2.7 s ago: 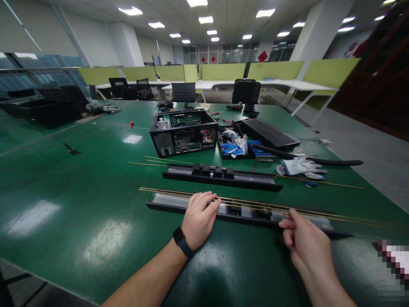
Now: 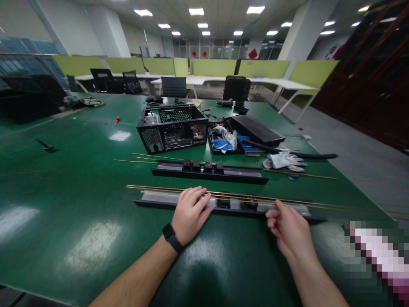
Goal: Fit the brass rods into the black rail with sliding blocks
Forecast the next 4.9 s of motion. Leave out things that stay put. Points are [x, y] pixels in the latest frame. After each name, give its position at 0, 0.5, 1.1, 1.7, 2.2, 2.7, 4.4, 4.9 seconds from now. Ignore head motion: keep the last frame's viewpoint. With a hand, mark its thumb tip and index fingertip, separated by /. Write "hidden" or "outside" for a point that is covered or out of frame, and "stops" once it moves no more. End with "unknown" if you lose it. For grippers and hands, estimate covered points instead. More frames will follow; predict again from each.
thin brass rod: [261, 200] [274, 200] [294, 202] [245, 198] [267, 200] [287, 202] [302, 205] [278, 203]
right hand: [273, 199]/[274, 206] [287, 197]/[289, 204] [312, 201]/[314, 207] [261, 198]/[261, 204] unknown

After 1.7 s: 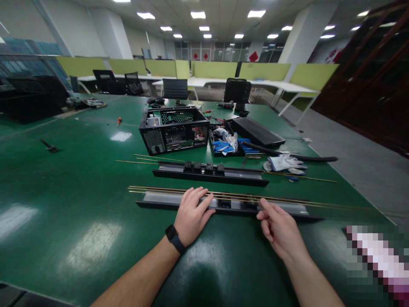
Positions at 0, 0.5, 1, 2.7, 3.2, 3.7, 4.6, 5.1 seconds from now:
thin brass rod: [246, 200] [267, 202] [288, 204] [302, 207] [279, 205] [255, 202] hidden hidden

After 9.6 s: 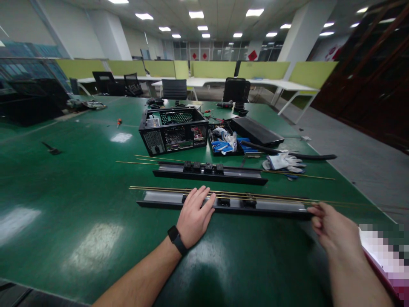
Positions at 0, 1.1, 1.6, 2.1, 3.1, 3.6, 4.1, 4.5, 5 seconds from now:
thin brass rod: hidden hidden hidden [282, 202] [274, 201] [279, 202] [284, 203] [244, 199] [267, 201]

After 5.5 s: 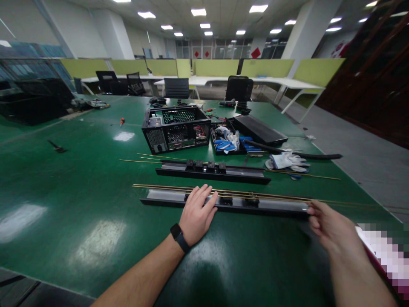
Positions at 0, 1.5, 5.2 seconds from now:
thin brass rod: [293, 202] [265, 199] hidden
right hand: [305, 198]/[307, 204] [282, 198]/[283, 204] unknown

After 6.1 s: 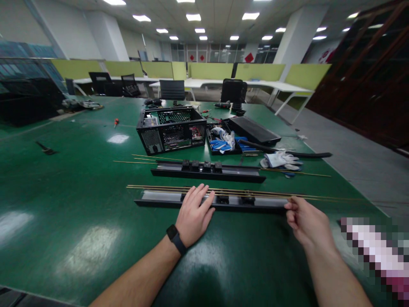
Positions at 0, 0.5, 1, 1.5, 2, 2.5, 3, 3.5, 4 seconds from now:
thin brass rod: [273, 199] [264, 198] [255, 197] [246, 196] [273, 198] [291, 200] [272, 198] [244, 196] [243, 196]

